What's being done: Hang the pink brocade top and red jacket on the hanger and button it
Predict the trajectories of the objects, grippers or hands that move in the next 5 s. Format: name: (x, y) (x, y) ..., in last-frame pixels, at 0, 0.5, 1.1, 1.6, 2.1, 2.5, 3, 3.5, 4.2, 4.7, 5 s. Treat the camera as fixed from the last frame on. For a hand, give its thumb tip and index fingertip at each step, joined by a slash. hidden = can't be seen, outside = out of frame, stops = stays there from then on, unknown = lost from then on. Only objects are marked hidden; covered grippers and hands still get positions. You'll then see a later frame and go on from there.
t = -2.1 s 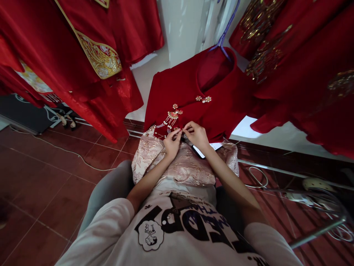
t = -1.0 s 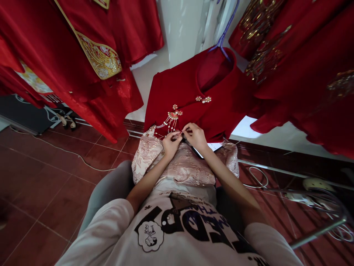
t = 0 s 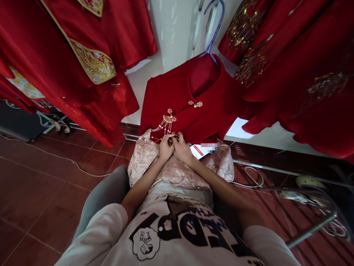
right hand: (177, 147)/(173, 138) (176, 148)/(173, 139) (176, 147)/(172, 138) (178, 139)/(176, 133) stops

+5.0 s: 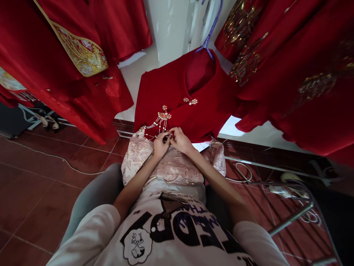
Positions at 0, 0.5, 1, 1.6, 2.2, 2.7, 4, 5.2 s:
red jacket with pearl clasps: (185, 101) (185, 101) (185, 101) (185, 101) (185, 101) (185, 101) (186, 99) (190, 93)
left hand: (170, 137)/(171, 134) (169, 138)/(172, 134) (168, 137)/(169, 136) (169, 136)/(170, 134) (170, 136)/(169, 135) (170, 136)/(169, 135) (166, 108)/(169, 112) (188, 103)/(189, 99)
right hand: (173, 139)/(170, 132) (172, 139)/(169, 133) (172, 138)/(169, 132) (172, 138)/(169, 132) (172, 138)/(169, 133) (171, 138)/(168, 133) (185, 131)/(182, 119) (233, 118)/(234, 108)

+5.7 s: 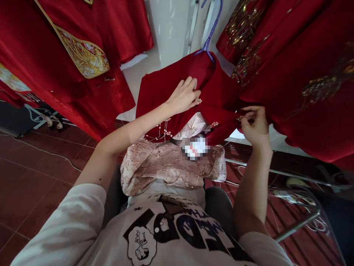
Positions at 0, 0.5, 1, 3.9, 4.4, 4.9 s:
red jacket with pearl clasps: (189, 103) (194, 103) (195, 102) (155, 113) stops
purple wire hanger: (205, 50) (205, 50) (205, 50) hidden (201, 72) (205, 77)

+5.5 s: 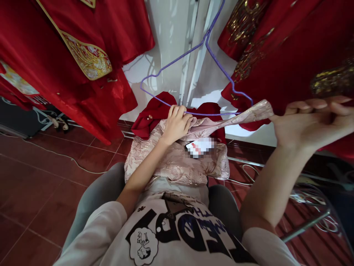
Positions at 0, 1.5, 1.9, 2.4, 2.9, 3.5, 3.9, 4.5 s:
pink brocade top: (180, 155) (178, 155) (179, 153) (177, 152) (176, 155) (174, 149) (175, 144) (174, 143)
purple wire hanger: (202, 75) (200, 78) (202, 77) (204, 75) (187, 76) (200, 72) stops
left hand: (191, 118)/(191, 118) (188, 117)/(187, 118) (192, 117)/(192, 118) (198, 118)/(200, 119) (187, 117)/(184, 118) (157, 108)/(158, 110) unknown
right hand: (328, 105)/(313, 97) (336, 101)/(316, 96) (305, 61)/(315, 55) (261, 95)/(259, 91) (215, 91)/(210, 88) (232, 90)/(228, 86) (233, 91)/(229, 86) (236, 90)/(232, 83)

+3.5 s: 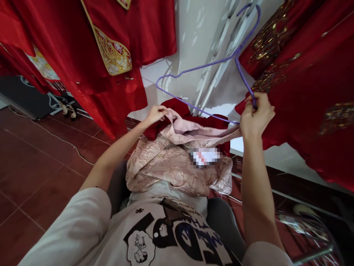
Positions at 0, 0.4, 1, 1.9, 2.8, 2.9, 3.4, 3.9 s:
red jacket with pearl clasps: (185, 114) (185, 114) (185, 114) (185, 114) (154, 128) stops
pink brocade top: (180, 154) (181, 149) (180, 148) (184, 149) (190, 145) (191, 145) (188, 147) (190, 150)
right hand: (248, 106)/(245, 100) (250, 106)/(246, 101) (252, 106)/(249, 98) (254, 105)/(249, 98) (245, 77)/(242, 77) (248, 76)/(243, 77) (250, 76)/(241, 78) (250, 75)/(239, 80)

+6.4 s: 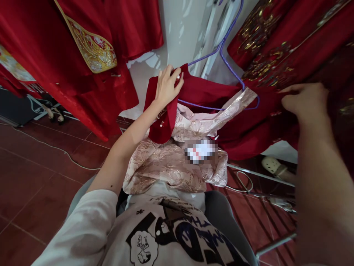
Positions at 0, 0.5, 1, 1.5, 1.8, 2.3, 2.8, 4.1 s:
red jacket with pearl clasps: (205, 96) (196, 92) (200, 92) (198, 101) (197, 102) (197, 102) (198, 101) (196, 104)
left hand: (187, 79)/(183, 76) (183, 79)/(184, 78) (185, 92)/(185, 89) (197, 107)/(199, 101) (195, 105)/(194, 102) (195, 111)/(197, 109) (198, 112)/(197, 111) (205, 129)/(198, 129)
right hand: (285, 101)/(276, 93) (211, 100)/(201, 97) (217, 102)/(222, 97) (202, 102)/(204, 97) (200, 103)/(200, 100) (201, 106)/(203, 103) (199, 109)/(204, 104) (210, 121)/(216, 110)

